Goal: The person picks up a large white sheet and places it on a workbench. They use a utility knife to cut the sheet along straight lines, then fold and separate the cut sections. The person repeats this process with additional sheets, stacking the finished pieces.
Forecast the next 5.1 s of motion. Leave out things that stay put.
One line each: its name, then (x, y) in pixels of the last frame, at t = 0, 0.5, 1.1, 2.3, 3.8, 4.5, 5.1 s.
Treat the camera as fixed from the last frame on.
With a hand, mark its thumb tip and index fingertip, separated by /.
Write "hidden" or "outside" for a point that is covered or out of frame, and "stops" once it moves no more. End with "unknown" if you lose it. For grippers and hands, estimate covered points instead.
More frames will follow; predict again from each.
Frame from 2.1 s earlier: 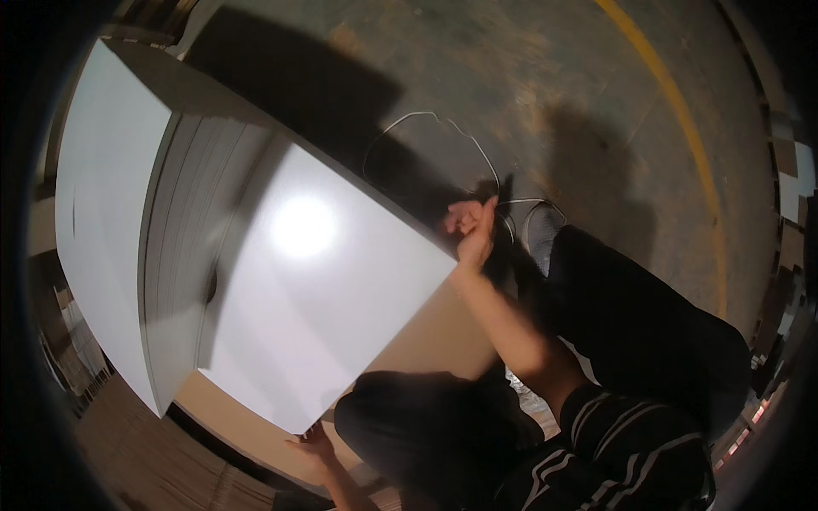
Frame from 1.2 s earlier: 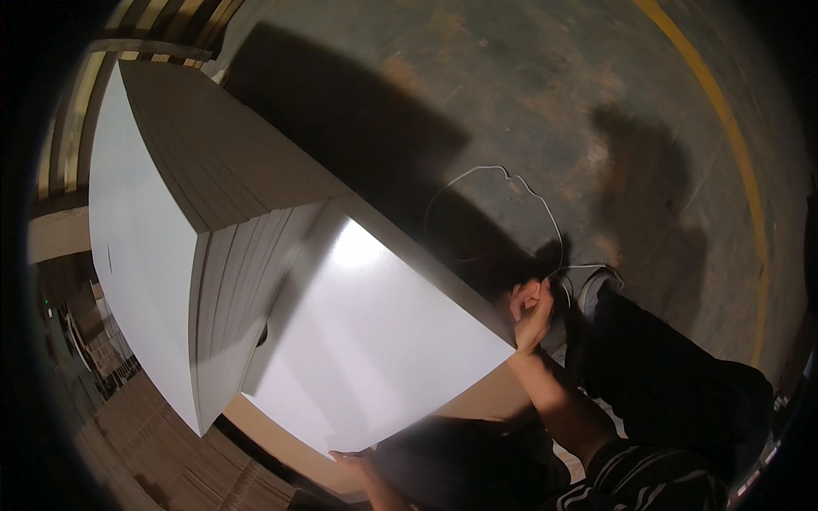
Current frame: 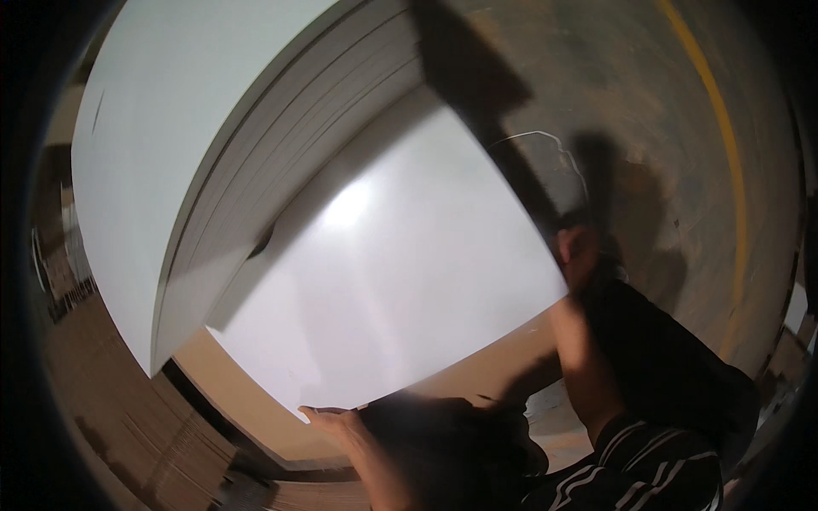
short stack of white sheets: (390, 266) (338, 344) (338, 333) (379, 313) (418, 281) (402, 268) (375, 310)
left hand: (295, 405)/(302, 382) (303, 430)/(309, 406) (303, 424)/(312, 398) (299, 410)/(307, 390) (279, 400)/(290, 388) (309, 402)/(327, 385) (310, 402)/(327, 382)
right hand: (583, 230)/(567, 250) (651, 230)/(634, 245) (644, 217)/(614, 216) (621, 225)/(615, 224) (580, 256)/(567, 280) (395, 417)/(412, 422) (374, 389)/(369, 384)

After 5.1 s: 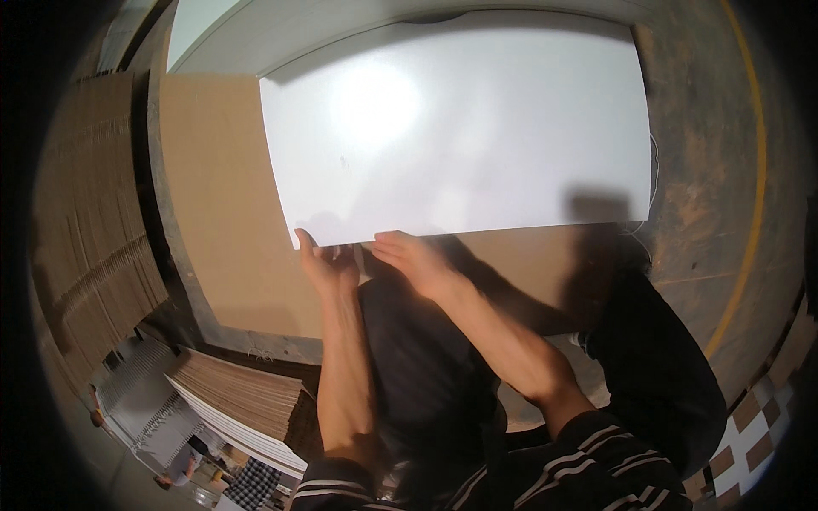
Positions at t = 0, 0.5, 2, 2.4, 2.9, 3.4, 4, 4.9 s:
short stack of white sheets: (454, 128) (456, 129) (455, 137) (478, 130) (487, 119) (535, 114) stops
left hand: (294, 231)/(319, 220) (293, 224)/(311, 213) (269, 248)/(245, 223) (267, 232)/(260, 214) (280, 203)/(267, 214) unknown
right hand: (382, 233)/(371, 232) (445, 241)/(440, 233) (631, 224)/(608, 221) (643, 210)/(616, 209) (636, 198)/(609, 196) (627, 328)/(621, 325) unknown

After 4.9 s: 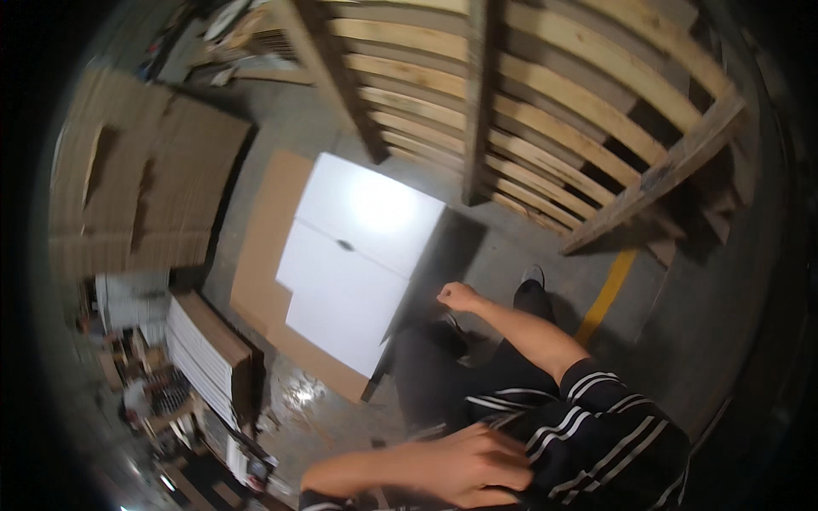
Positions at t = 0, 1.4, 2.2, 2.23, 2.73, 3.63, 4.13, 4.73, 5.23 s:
short stack of white sheets: (332, 335) (332, 335) (332, 335) (332, 335) (332, 335) (332, 335) (332, 335) (332, 335) (357, 344)
left hand: (508, 497)/(509, 480) (418, 276)/(396, 256) (385, 352)/(394, 344) (382, 350)/(389, 340) (375, 338)/(380, 331) (381, 339)/(390, 329) (384, 335)/(385, 326) (389, 353)/(396, 345) (371, 360)/(369, 347)
right hand: (435, 296)/(442, 298) (438, 185)/(435, 192) (428, 262)/(415, 268) (426, 262)/(412, 266) (423, 261)/(405, 261) (434, 244)/(419, 244) (428, 238)/(414, 238) (429, 251)/(419, 257) (425, 265)/(418, 271)

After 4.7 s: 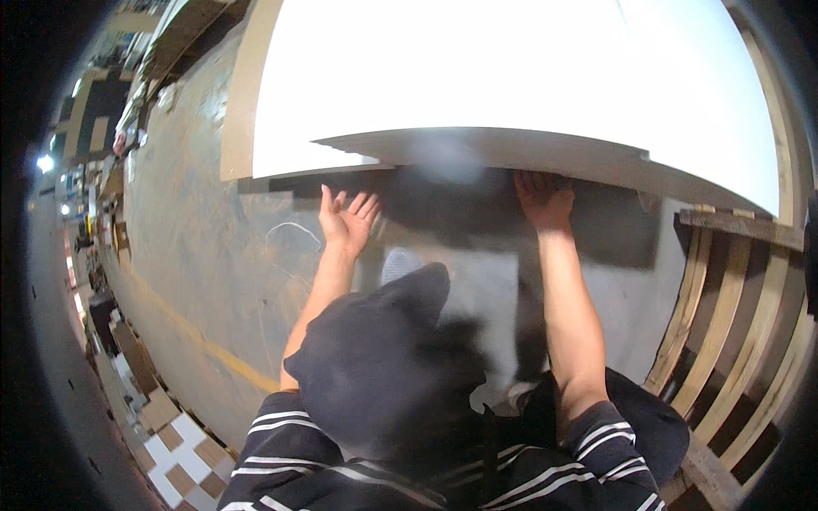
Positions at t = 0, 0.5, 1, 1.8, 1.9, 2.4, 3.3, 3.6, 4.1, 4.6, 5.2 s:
short stack of white sheets: (300, 128) (303, 106) (303, 104) (260, 57) (260, 57) (365, 73) (397, 73) (386, 80) (361, 89) (372, 79) (326, 49)
left hand: (321, 184)/(345, 187) (288, 159)/(313, 140) (292, 149)/(315, 132) (278, 168)/(296, 195) (280, 162)/(293, 191) (339, 151)/(366, 171) (331, 144)/(357, 156) (338, 153)/(356, 168) (290, 130)/(294, 157) (296, 128)/(301, 162) (235, 208)/(235, 198)
right hand: (569, 169)/(542, 151) (540, 170)/(514, 160) (535, 148)/(517, 131) (252, 188)/(282, 187) (279, 56)/(299, 53) outside outside outside (311, 26)/(318, 17) (320, 11)/(326, 2) (358, 139)/(343, 125)

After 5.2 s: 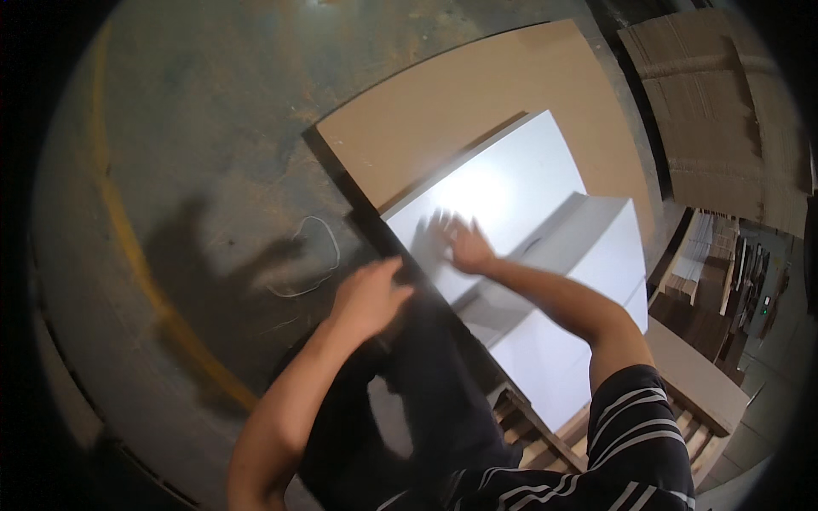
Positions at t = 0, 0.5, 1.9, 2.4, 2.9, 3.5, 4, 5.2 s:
right hand: (443, 257)/(440, 228) (529, 383)/(527, 380) (363, 133)/(361, 168) (280, 170)/(298, 200) (307, 150)/(321, 192) (374, 74)/(386, 83) (385, 153)/(390, 157) (577, 20)/(571, 35)

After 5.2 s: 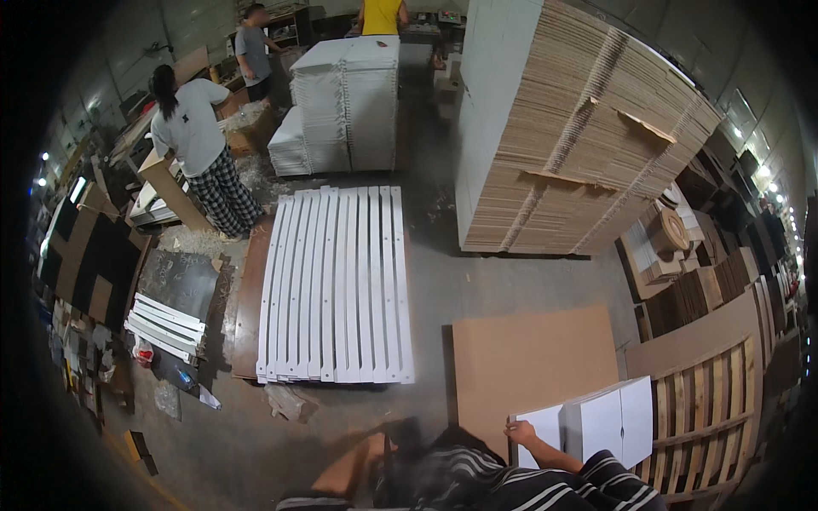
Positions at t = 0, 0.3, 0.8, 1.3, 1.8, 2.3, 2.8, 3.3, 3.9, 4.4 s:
left hand: (398, 449)/(390, 449) (403, 391)/(400, 392) (457, 334)/(450, 345) (412, 300)/(404, 309) (375, 213)/(376, 218) (386, 123)/(378, 123) (369, 105)/(365, 105) (368, 76)/(370, 79) (384, 2)/(385, 0) (361, 18)/(358, 23)
right hand: (502, 430)/(505, 430) (507, 434)/(507, 433) (533, 354)/(532, 357) (471, 258)/(472, 259) (431, 178)/(429, 176) (393, 76)/(394, 66) (374, 59)/(374, 53) (387, 58)/(385, 53) (400, 53)/(400, 49) (398, 52)/(398, 45)

